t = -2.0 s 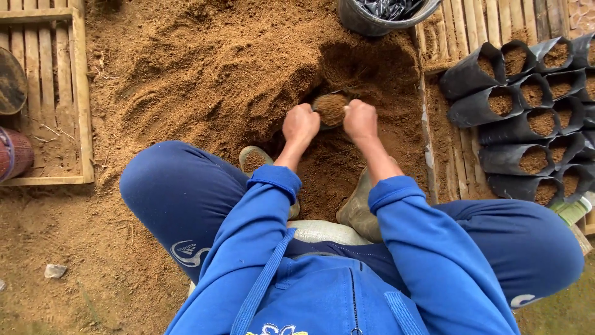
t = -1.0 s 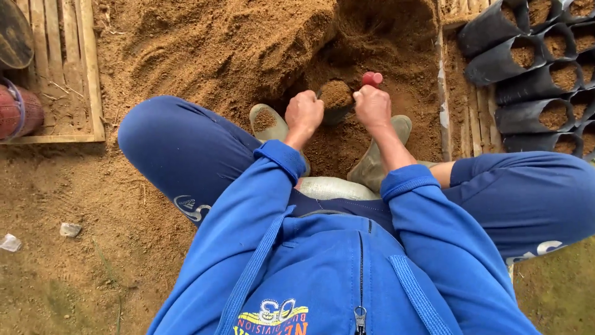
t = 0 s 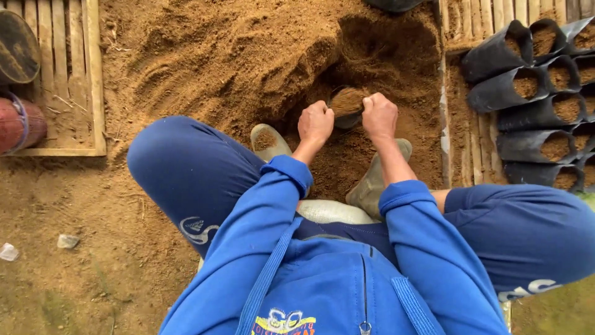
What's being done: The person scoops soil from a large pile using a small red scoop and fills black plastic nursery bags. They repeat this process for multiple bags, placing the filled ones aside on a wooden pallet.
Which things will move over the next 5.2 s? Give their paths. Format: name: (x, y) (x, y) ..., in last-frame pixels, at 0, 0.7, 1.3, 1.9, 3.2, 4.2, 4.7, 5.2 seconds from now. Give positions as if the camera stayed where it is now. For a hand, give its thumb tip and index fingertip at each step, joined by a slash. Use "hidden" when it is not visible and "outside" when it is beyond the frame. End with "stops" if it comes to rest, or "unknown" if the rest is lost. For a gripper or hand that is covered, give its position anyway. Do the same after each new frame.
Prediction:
black plastic nursery bag: (347, 106) (350, 101) (353, 100) (352, 100) (466, 109) (523, 122) stops
left hand: (330, 112)/(329, 119) (332, 104)/(327, 110) (331, 103)/(330, 109) (335, 100)/(329, 105) (439, 101)/(427, 109) (502, 113)/(488, 121) (521, 106)/(504, 114) (487, 115)/(470, 120)
right hand: (368, 99)/(371, 103) (366, 99)/(366, 101) (371, 99)/(367, 101) (364, 100)/(368, 97) (475, 117)/(469, 121) (464, 141)/(463, 137) (461, 131)/(458, 129) (456, 124)/(453, 126)

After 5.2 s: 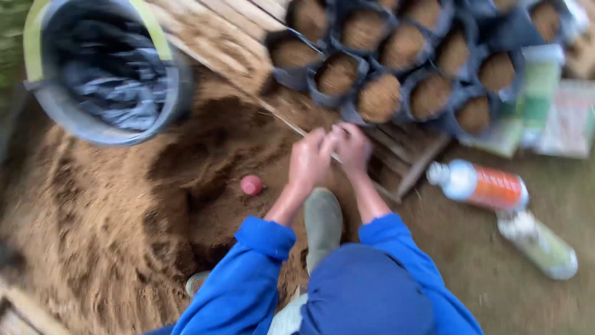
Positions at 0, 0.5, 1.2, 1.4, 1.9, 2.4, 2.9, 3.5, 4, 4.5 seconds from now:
black plastic nursery bag: hidden hidden hidden hidden hidden hidden hidden (129, 74) (92, 65) (119, 252)
left hand: (336, 136)/(331, 145) (243, 262)/(232, 252) (162, 301)/(152, 293) (169, 304)/(162, 293) (184, 303)/(172, 287) (148, 274)/(126, 265) (161, 267)/(142, 256) (168, 264)/(150, 253) (151, 264)/(133, 245) (76, 288)/(94, 260)
right hand: (341, 127)/(342, 127) (321, 129)/(320, 118) (216, 178)/(218, 168) (223, 184)/(222, 177) (159, 113)/(161, 100) (154, 110)/(160, 94) (147, 107)/(149, 86) (127, 105)/(126, 82) (121, 87)/(117, 82) (145, 241)/(139, 242)

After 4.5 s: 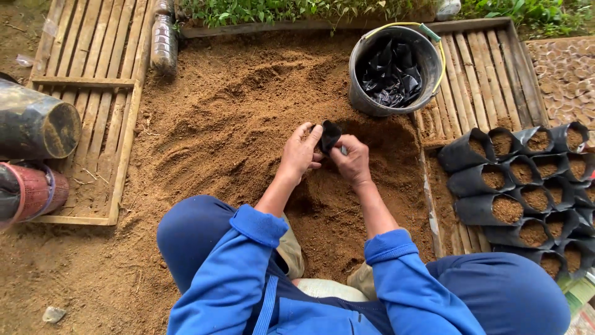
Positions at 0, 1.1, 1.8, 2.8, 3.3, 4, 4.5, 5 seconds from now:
black plastic nursery bag: (329, 136) (325, 174) (326, 174) (331, 181) (326, 179) stops
small red scoop: hidden hidden hidden (363, 187) (359, 177) (340, 164) (352, 159) (327, 167)
left hand: (321, 127)/(311, 125) (314, 170)/(323, 168) (305, 182)/(309, 175) (306, 181)/(316, 176) (300, 183)/(311, 176) (302, 182)/(313, 172) (300, 184)/(310, 178) (310, 184)/(312, 181)
right hand: (332, 146)/(331, 143) (335, 174)/(328, 169) (349, 167)/(344, 163) (362, 180)/(372, 173) (364, 176)/(372, 173) (344, 157)/(342, 161) (360, 154)/(358, 162) (331, 160)/(329, 154)

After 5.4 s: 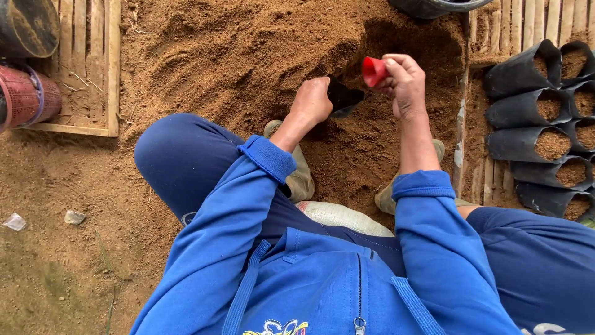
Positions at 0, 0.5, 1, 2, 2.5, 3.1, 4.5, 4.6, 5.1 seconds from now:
black plastic nursery bag: (343, 98) (348, 88) (345, 87) (365, 104) (357, 117) (362, 127) (355, 130) stops
small red scoop: (375, 72) (354, 134) (333, 118) (392, 87) (401, 91) (368, 112) (359, 89) (354, 91) (367, 87)
left hand: (314, 103)/(326, 101) (319, 93)/(332, 86) (314, 93)/(326, 89) (343, 110)/(356, 84) (338, 123)/(352, 107) (340, 122)/(351, 103) (342, 131)/(354, 122) (342, 133)/(354, 120) (339, 128)/(351, 118)
right hand: (387, 64)/(382, 61) (362, 131)/(359, 129) (335, 118)/(335, 115) (403, 91)/(399, 91) (413, 95)/(408, 96) (379, 103)/(377, 98) (369, 80)/(366, 83) (362, 83)/(358, 85) (378, 84)/(375, 86)

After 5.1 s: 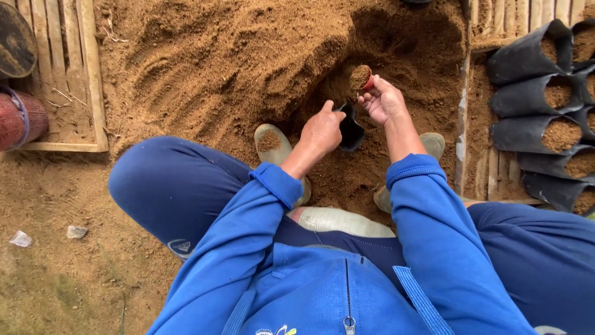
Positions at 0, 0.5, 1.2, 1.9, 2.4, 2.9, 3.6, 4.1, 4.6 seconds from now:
small red scoop: (363, 80) (376, 102) (407, 107) (380, 96) (410, 78) (351, 85) (367, 79) (365, 85) (353, 95)
left hand: (332, 130)/(345, 117) (331, 128)/(343, 113) (329, 127)/(339, 121) (332, 132)/(342, 117) (324, 129)/(333, 131) (325, 130)/(334, 130) (327, 128)/(334, 131) (327, 131)/(334, 122) (328, 124)/(338, 104)
right hand: (374, 76)/(370, 78) (388, 97)/(383, 96) (423, 103)/(416, 102) (389, 95)/(386, 100) (419, 73)/(415, 78) (359, 72)/(359, 80) (375, 72)/(373, 79) (375, 83)/(372, 89) (363, 93)/(359, 102)

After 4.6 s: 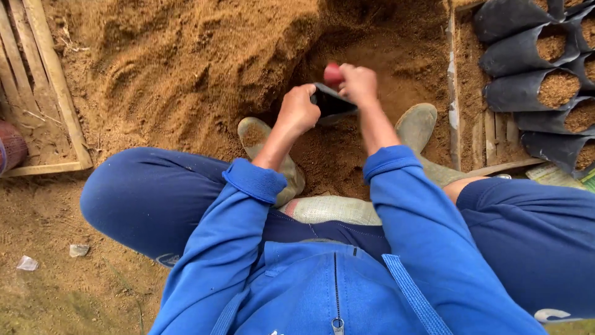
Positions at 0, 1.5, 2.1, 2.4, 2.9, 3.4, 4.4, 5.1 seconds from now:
black plastic nursery bag: (331, 103) (327, 73) (334, 86) (342, 111) (339, 122) (341, 121) (339, 121) (338, 113)
small red scoop: (333, 74) (361, 98) (338, 122) (336, 114) (334, 100) (351, 61) (352, 71) (333, 68)
left hand: (308, 111)/(316, 88) (307, 87)/(309, 46) (320, 105)/(319, 62) (317, 122)/(328, 95) (316, 129)/(329, 120) (324, 130)/(328, 127) (313, 129)/(324, 121) (313, 124)/(325, 109)
right hand: (343, 71)/(340, 81) (370, 98)/(360, 103) (345, 113)/(346, 122) (362, 98)/(365, 98) (333, 102)/(329, 96) (357, 62)/(351, 53) (359, 63)/(358, 64) (343, 62)/(338, 63)

